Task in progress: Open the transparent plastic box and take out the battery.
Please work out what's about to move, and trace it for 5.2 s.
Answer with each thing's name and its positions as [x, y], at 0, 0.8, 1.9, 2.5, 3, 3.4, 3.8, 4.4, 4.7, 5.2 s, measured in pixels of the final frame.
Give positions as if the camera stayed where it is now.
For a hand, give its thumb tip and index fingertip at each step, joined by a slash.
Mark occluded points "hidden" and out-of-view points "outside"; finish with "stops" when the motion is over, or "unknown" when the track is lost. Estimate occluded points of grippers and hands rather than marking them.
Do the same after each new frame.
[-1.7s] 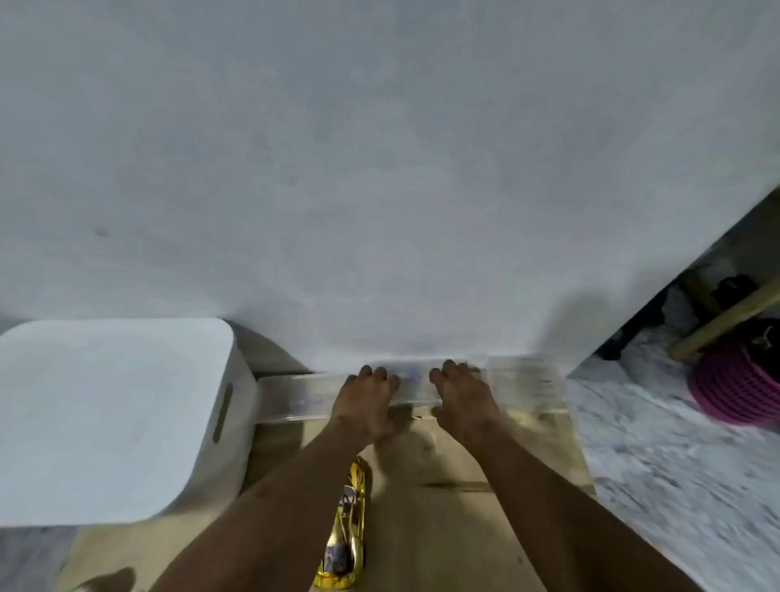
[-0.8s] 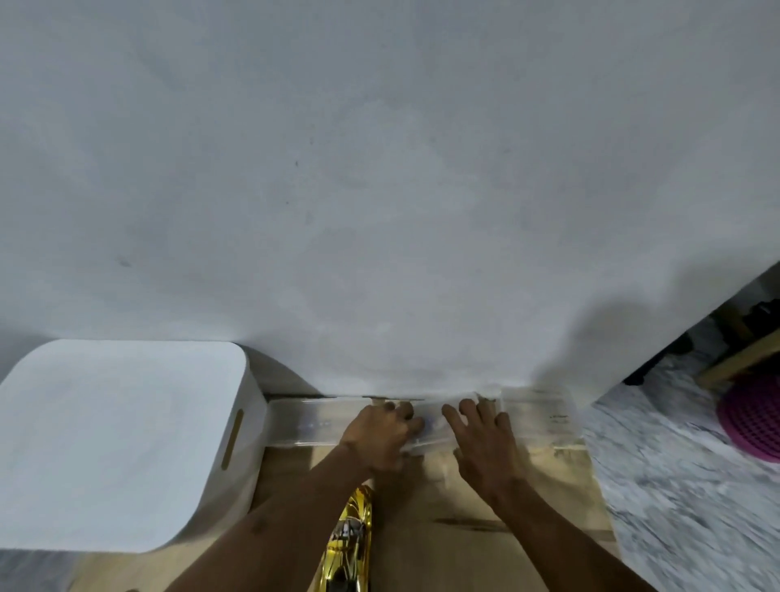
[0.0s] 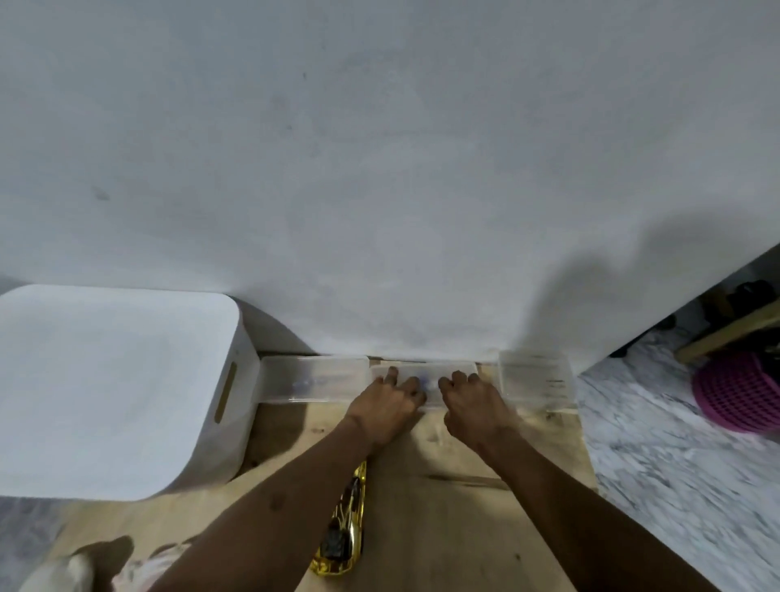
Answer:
blue and white batteries: [425, 383] [425, 383] [396, 390] [396, 393] [397, 396] [470, 395] [460, 401] [461, 438] [447, 462] [436, 453]
left hand: [411, 406]/[420, 382] [399, 373]/[405, 358] [398, 344]/[413, 330] [398, 345]/[408, 333] [393, 352]/[404, 335] [397, 395]/[410, 373] [391, 396]/[406, 382] [380, 401]/[395, 377] [374, 395]/[395, 376] [324, 402]/[329, 366]
right hand: [457, 409]/[447, 386] [468, 411]/[458, 388] [401, 384]/[401, 378] [372, 394]/[388, 401] [373, 390]/[395, 395] [443, 394]/[450, 358] [448, 397]/[454, 378] [438, 423]/[448, 403] [430, 451]/[447, 446] [419, 443]/[433, 433]

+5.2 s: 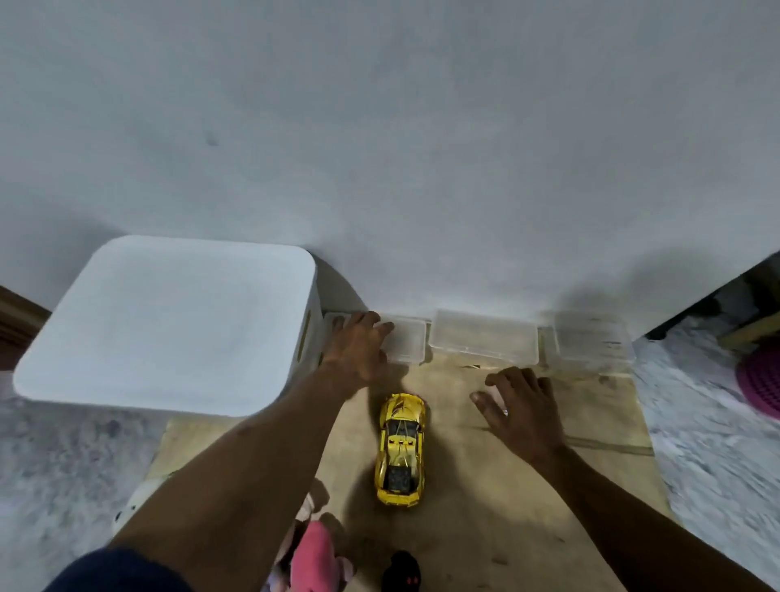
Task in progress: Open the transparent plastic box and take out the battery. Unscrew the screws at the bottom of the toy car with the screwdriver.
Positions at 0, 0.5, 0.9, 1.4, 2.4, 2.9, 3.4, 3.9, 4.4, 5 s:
transparent plastic box: [378, 338] [376, 338] [378, 339] [378, 346] [378, 321] [383, 328] [359, 363] stops
blue and white batteries: [500, 400] [520, 407] stops
clear-handled screwdriver: hidden hidden hidden hidden [364, 333] [386, 350] [459, 418] [476, 440] [486, 425] [501, 399]
gold toy car: [401, 449] [401, 449] [401, 449] [401, 449] [401, 449] [401, 449] [401, 449] [404, 450] [412, 451] [433, 427]
left hand: [389, 352]/[390, 321] [353, 362]/[374, 315] [349, 359]/[375, 316] [357, 379]/[370, 326] [361, 303]/[372, 288] [357, 325]/[373, 301] [378, 428]/[368, 413] [414, 464]/[394, 422] [428, 462]/[412, 403] [438, 392]/[443, 384]
right hand: [478, 395]/[490, 388] [394, 357]/[380, 327] [388, 363]/[380, 327] [392, 371]/[381, 336] [379, 337]/[369, 323] [396, 356]/[380, 331] [468, 433]/[467, 417] [486, 464]/[481, 451] [492, 451]/[485, 437] [494, 408]/[493, 394]

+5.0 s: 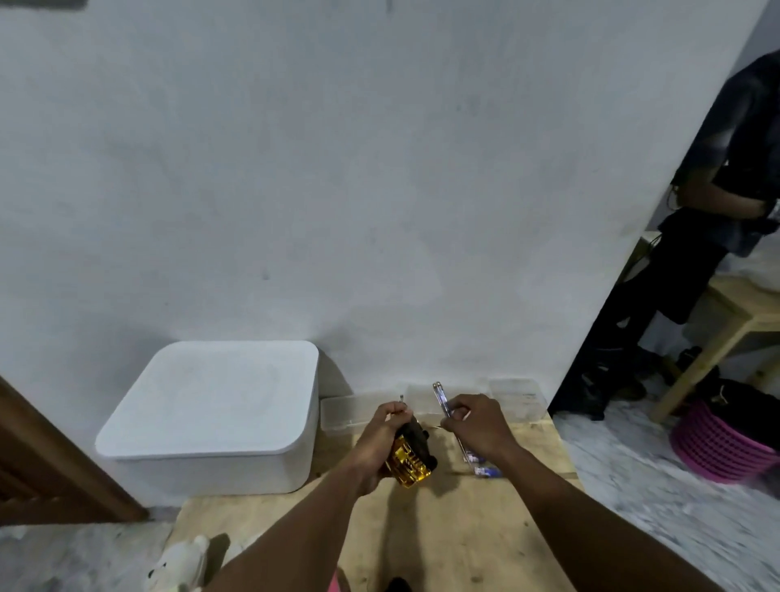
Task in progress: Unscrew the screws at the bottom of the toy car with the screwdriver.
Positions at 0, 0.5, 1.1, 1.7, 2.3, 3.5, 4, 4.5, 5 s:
clear-handled screwdriver: [450, 417] [443, 401] [432, 372] [428, 375] [426, 378] [419, 375] stops
gold toy car: [409, 449] [406, 452] [404, 441] [402, 441] [401, 443] [399, 435] stops
left hand: [409, 415]/[412, 412] [393, 433]/[409, 425] [405, 427]/[399, 418] [407, 422]/[398, 420] [403, 423]/[405, 418] [400, 416]/[403, 412] [400, 412]/[404, 408] stops
right hand: [447, 425]/[444, 415] [438, 405]/[439, 392] [431, 379]/[433, 345] [429, 384]/[429, 348] [426, 388]/[425, 354] [421, 389]/[415, 351] [415, 386]/[413, 347] [412, 382]/[412, 338] [415, 383]/[417, 333]

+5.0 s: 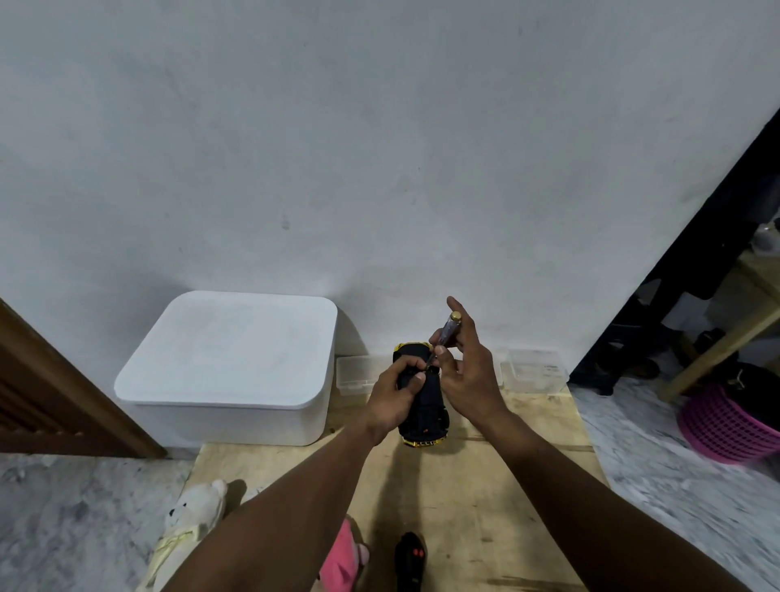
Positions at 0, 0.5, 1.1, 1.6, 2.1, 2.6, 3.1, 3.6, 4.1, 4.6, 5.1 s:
clear-handled screwdriver: [445, 336] [440, 336] [438, 332] [432, 330] [430, 331] [428, 327] [426, 327] [428, 328] [427, 321] stops
gold toy car: [420, 394] [416, 390] [414, 389] [413, 388] [411, 389] [412, 386] [411, 386] [408, 388] [411, 384] [406, 382] [404, 380]
left hand: [421, 374]/[426, 369] [419, 371]/[423, 368] [414, 379]/[411, 368] [422, 395]/[408, 370] [412, 404]/[405, 372] [412, 399]/[405, 368] [411, 399]/[404, 368] [411, 402]/[403, 370] [411, 399]/[404, 366] stops
right hand: [441, 348]/[449, 296] [442, 337]/[442, 303] [443, 331]/[442, 298] [434, 332]/[435, 298] [430, 327]/[429, 300] [429, 326]/[428, 297] [424, 329]/[427, 298] [432, 324]/[429, 294] [420, 321]/[425, 296] [429, 323]/[423, 288] [417, 322]/[422, 297]

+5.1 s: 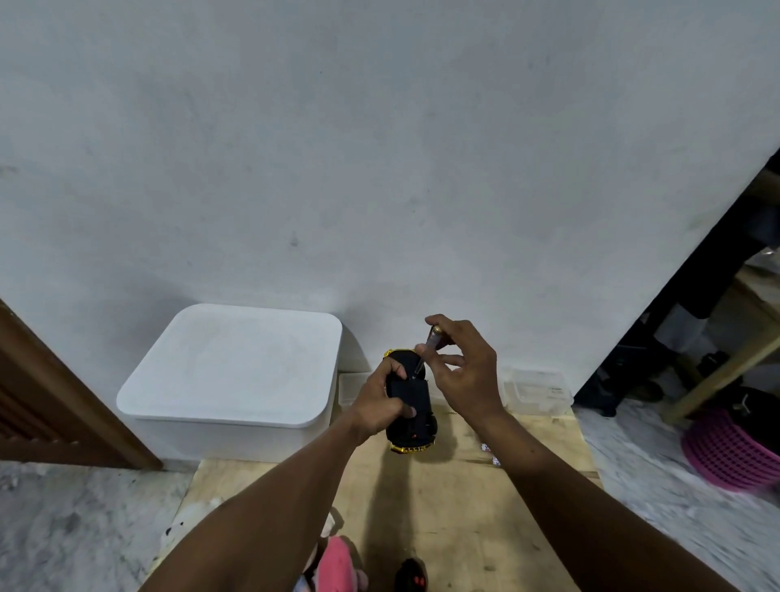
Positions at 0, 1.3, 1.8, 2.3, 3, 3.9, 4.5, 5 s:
clear-handled screwdriver: [430, 345] [430, 342] [424, 345] [484, 463] [492, 529] [492, 529] [492, 535] [468, 439]
gold toy car: [408, 400] [408, 404] [406, 403] [406, 415] [414, 428] [415, 423] [405, 420] [403, 417]
left hand: [412, 415]/[404, 382] [411, 418]/[405, 385] [411, 417]/[404, 383] [406, 423]/[403, 392] [405, 442]/[411, 393] [404, 435]/[416, 388] [406, 410]/[409, 395] [409, 397]/[413, 395]
right hand: [424, 343]/[429, 318] [436, 344]/[441, 298] [429, 349]/[426, 311] [478, 454]/[482, 426] [441, 414]/[437, 399] [414, 407]/[408, 396] [483, 507]/[488, 488] [470, 433]/[471, 405]

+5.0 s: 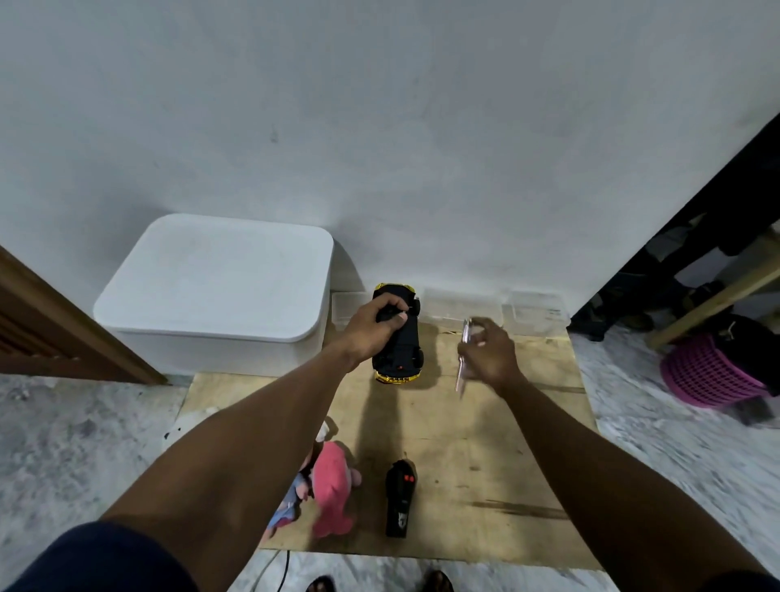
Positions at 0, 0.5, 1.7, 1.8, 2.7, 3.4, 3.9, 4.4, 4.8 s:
clear-handled screwdriver: [463, 354] [439, 259] [431, 263] [431, 263] [421, 267] [421, 262] [435, 256] [469, 430] [471, 440]
left hand: [404, 313]/[408, 311] [409, 308]/[414, 306] [407, 302]/[410, 301] [407, 303]/[410, 302] [406, 310]/[404, 301] [403, 309]/[402, 300] [404, 305]/[404, 297] [382, 313]/[392, 295] [377, 318]/[395, 307]
right hand: [465, 349]/[467, 324] [442, 270]/[462, 221] [431, 266]/[443, 225] [429, 266]/[445, 224] [422, 258]/[428, 226] [419, 255]/[427, 222] [438, 256]/[469, 206] [464, 420]/[464, 395] [448, 382]/[458, 363]

